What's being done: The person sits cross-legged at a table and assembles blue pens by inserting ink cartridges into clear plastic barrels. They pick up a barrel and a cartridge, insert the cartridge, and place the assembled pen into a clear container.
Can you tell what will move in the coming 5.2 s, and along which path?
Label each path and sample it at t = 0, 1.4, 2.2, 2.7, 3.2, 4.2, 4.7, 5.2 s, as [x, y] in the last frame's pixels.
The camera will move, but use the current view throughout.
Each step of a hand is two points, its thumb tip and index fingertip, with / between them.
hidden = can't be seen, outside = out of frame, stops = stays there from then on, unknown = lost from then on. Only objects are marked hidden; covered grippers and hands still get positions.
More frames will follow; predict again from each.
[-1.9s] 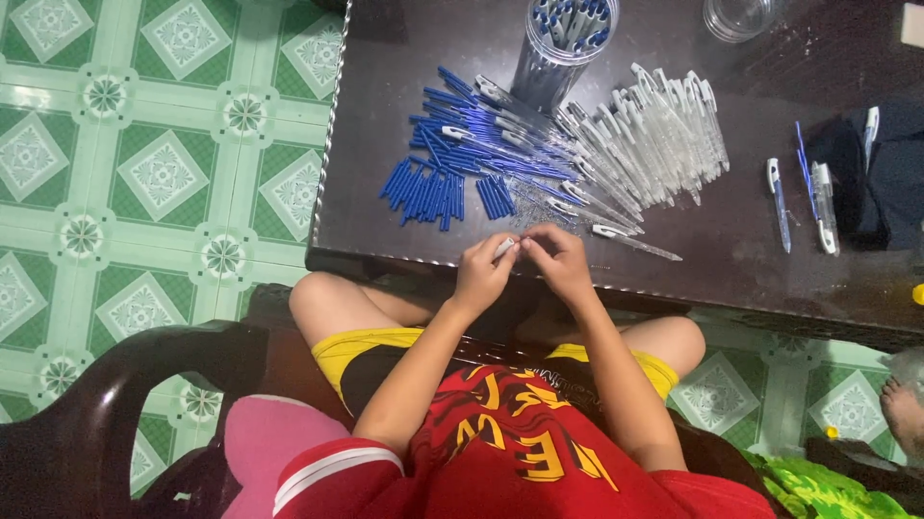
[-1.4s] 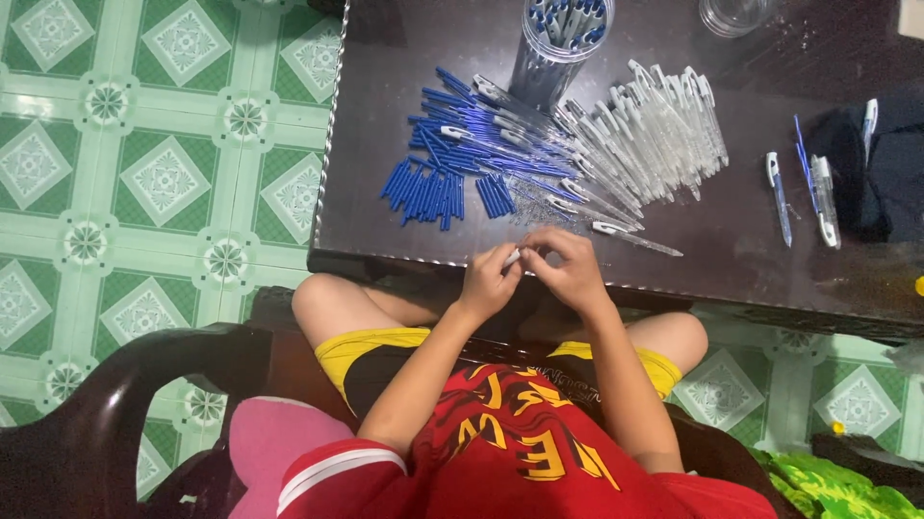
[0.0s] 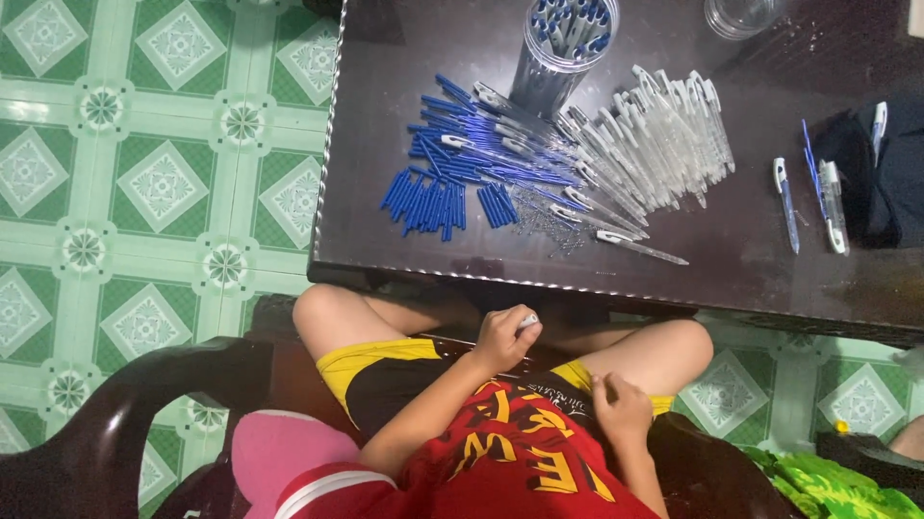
clear pen barrel with white clip: [527, 321] [499, 260] [495, 251] [494, 251] [492, 251] [495, 245] [503, 251] [507, 262]
thin blue ink cartridge: hidden hidden hidden hidden hidden [548, 169] [530, 208] [544, 210]
left hand: [539, 324]/[534, 327] [502, 260]/[511, 264] [497, 250]/[507, 260] [496, 251]/[505, 260] [494, 251]/[503, 259] [496, 245]/[507, 250] [506, 256]/[511, 241] [512, 264]/[517, 257]
right hand: [597, 376]/[600, 389] [545, 195]/[550, 190] [546, 193]/[547, 191] [548, 193]/[552, 186] [551, 175]/[555, 174] [570, 182]/[562, 159] [511, 236]/[515, 225] [521, 244]/[522, 231]

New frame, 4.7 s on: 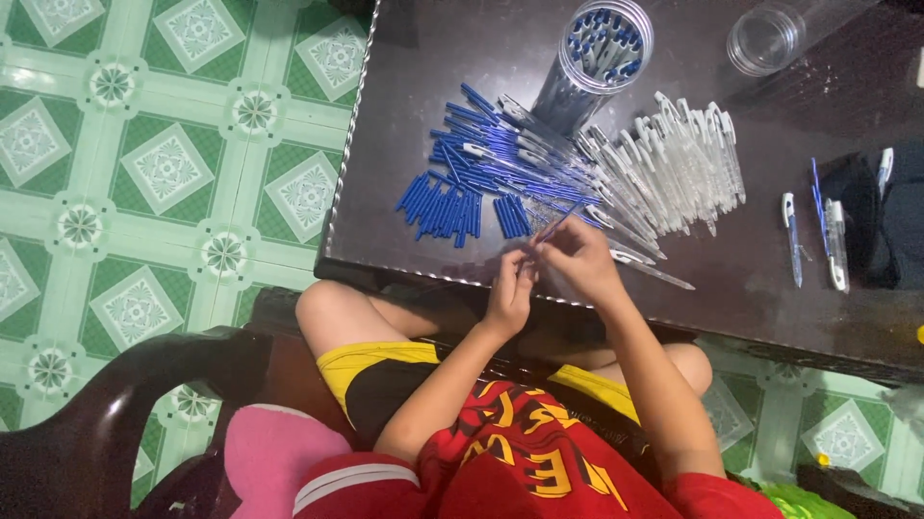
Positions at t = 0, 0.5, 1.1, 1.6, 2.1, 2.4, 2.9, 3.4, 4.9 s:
clear pen barrel with white clip: [523, 264] [526, 274] [511, 278] [501, 280] [496, 271] [501, 265] [511, 249] [531, 268] [563, 237]
thin blue ink cartridge: [556, 223] [569, 227] [527, 256] hidden hidden hidden hidden hidden hidden
short blue plastic tube: hidden hidden hidden hidden [518, 208] [528, 204] [563, 226] [568, 221] [615, 182]
left hand: [525, 268]/[531, 254] [531, 277]/[536, 270] [517, 282]/[520, 277] [506, 278]/[513, 273] [497, 272]/[504, 269] [501, 266]/[507, 263] [522, 243]/[529, 239] [547, 262]/[553, 259] [567, 221]/[574, 201]
right hand: [534, 250]/[539, 239] [543, 258]/[545, 246] [515, 267]/[521, 278] [509, 265]/[507, 260] [521, 224]/[532, 217] [533, 217]/[536, 217] [574, 245]/[567, 249] [562, 240]/[557, 240] [583, 212]/[597, 175]

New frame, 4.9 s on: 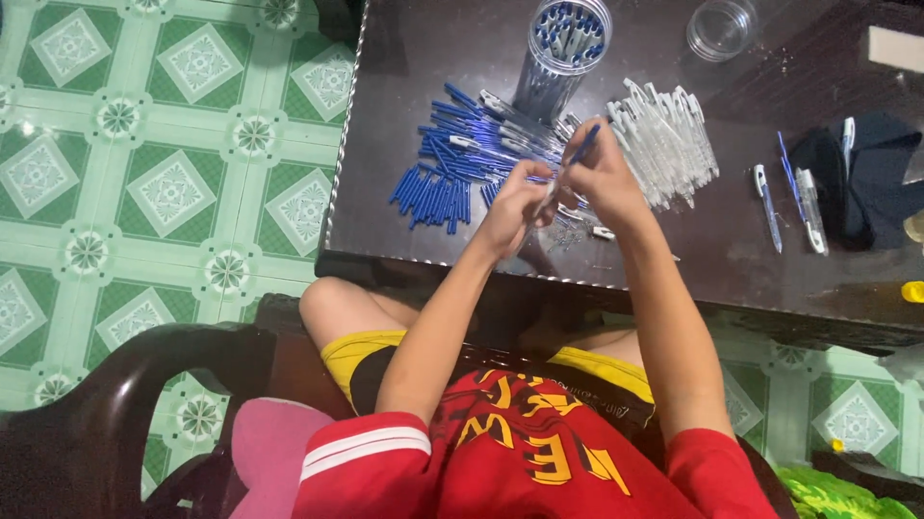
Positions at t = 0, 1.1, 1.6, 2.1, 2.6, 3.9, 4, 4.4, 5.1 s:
clear pen barrel with white clip: [543, 206] [565, 185] [578, 190] [576, 206] [579, 209] [501, 221] [513, 220] [540, 183] hidden
short blue plastic tube: [583, 146] [617, 126] [619, 151] [625, 174] [627, 181] hidden hidden hidden hidden
left hand: [545, 191]/[550, 171] [577, 164]/[582, 154] [580, 181]/[591, 164] [583, 195]/[598, 180] [584, 202]/[599, 188] [503, 179]/[507, 146] [511, 180]/[514, 147] [536, 160]/[544, 119] [459, 214]/[451, 215]
right hand: [558, 177]/[566, 141] [603, 128]/[614, 102] [633, 126]/[650, 119] [630, 167]/[641, 162] [637, 177]/[641, 166] [576, 221]/[587, 211] [547, 228]/[557, 208] [523, 173]/[537, 147] outside

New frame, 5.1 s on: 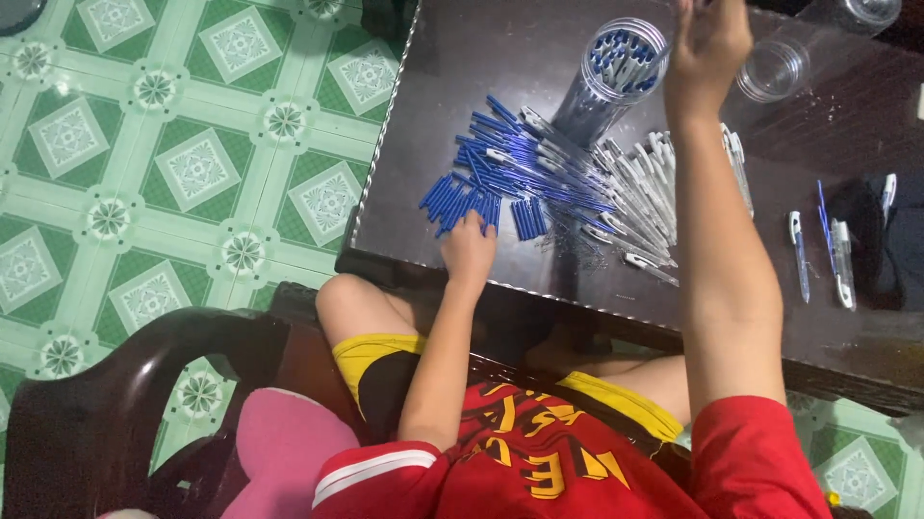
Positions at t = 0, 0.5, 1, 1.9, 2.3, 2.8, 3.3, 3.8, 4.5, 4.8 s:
clear pen barrel with white clip: hidden hidden hidden [533, 218] [480, 242] [491, 249] [510, 228] [532, 232] [498, 231] [482, 227]
left hand: [488, 225]/[480, 225] [489, 226]/[483, 226] [506, 217]/[501, 221] [537, 217]/[524, 206] [459, 197]/[485, 198] [476, 202]/[496, 207] [510, 211]/[531, 213] [539, 211]/[554, 237] [495, 200]/[523, 205] [476, 198]/[504, 204]
right hand: outside [672, 79]/[680, 61] [626, 209]/[636, 199] [643, 211]/[647, 212] [542, 252]/[548, 243] [542, 242]/[543, 237] [561, 202]/[562, 194] [551, 207]/[550, 199] [581, 214]/[581, 209] [579, 203]/[581, 198]

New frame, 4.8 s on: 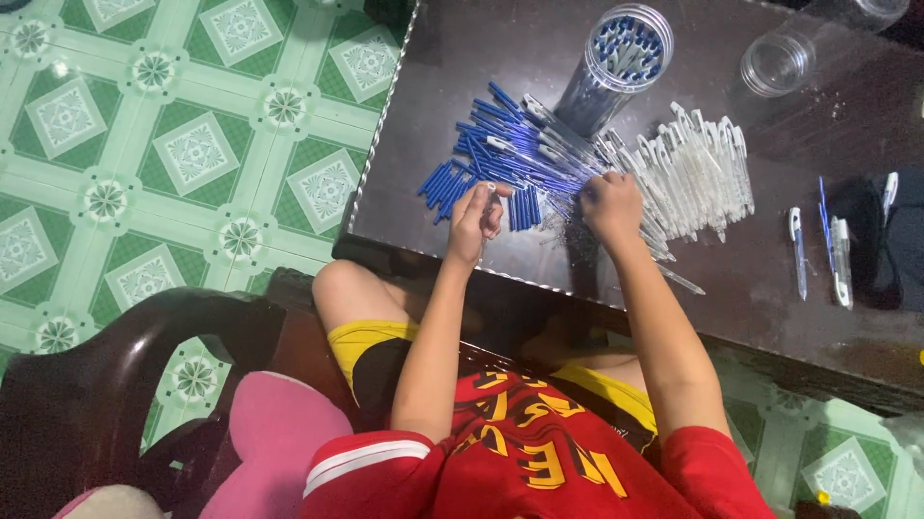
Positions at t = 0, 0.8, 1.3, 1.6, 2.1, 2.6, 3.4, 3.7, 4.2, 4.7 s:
clear pen barrel with white clip: [487, 213] [489, 214] [515, 217] [522, 222] [525, 221] [504, 213] [496, 208] [504, 211] [518, 218] [521, 224]
short blue plastic tube: hidden hidden hidden hidden hidden hidden hidden [579, 191] [584, 188] [560, 211]
left hand: [482, 184]/[509, 191] [482, 186]/[507, 194] [514, 199]/[536, 201] [525, 212]/[545, 212] [527, 210]/[543, 221] [503, 196]/[514, 193] [493, 199]/[505, 207] [504, 209]/[515, 212] [518, 216]/[530, 220] [522, 220]/[537, 221]
right hand: [584, 195]/[586, 189] [588, 196]/[588, 193] [570, 182]/[574, 176] [560, 190]/[566, 185] [551, 189]/[557, 183] [538, 200]/[541, 173] [552, 208]/[560, 198] [581, 191]/[582, 182] [611, 183]/[606, 172] [585, 196]/[578, 192]

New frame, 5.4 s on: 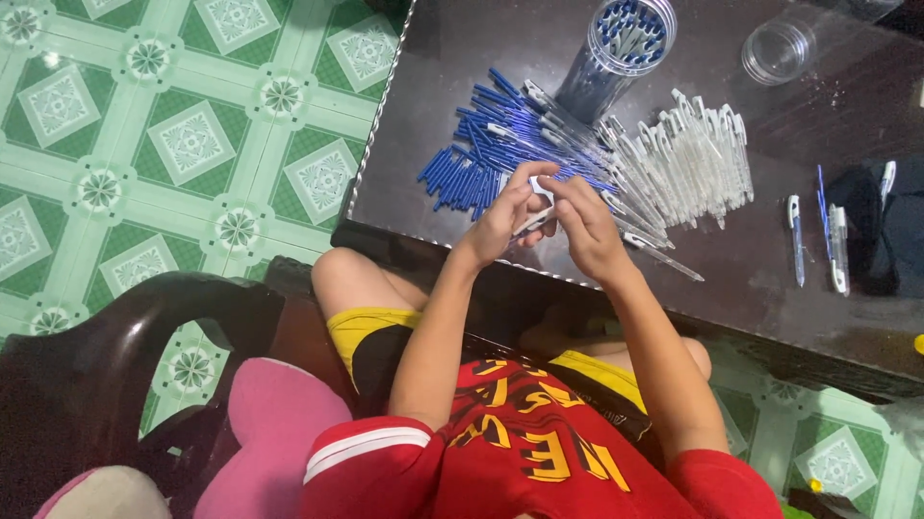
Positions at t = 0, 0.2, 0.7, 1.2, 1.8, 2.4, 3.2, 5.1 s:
clear pen barrel with white clip: [531, 222] [534, 227] [536, 238] [560, 245] [576, 238] [583, 263] [577, 276] hidden
left hand: [530, 190]/[558, 172] [542, 199]/[567, 173] [546, 213]/[567, 181] [570, 210]/[591, 180] [557, 257]/[580, 236] [558, 278]/[575, 271] [549, 286]/[559, 284] [505, 197]/[507, 191]
right hand: [563, 207]/[539, 180] [548, 231]/[544, 179] [547, 242]/[540, 193] [592, 215]/[591, 203] [653, 193]/[646, 212] [670, 243]/[668, 239] [648, 275]/[657, 276] unknown

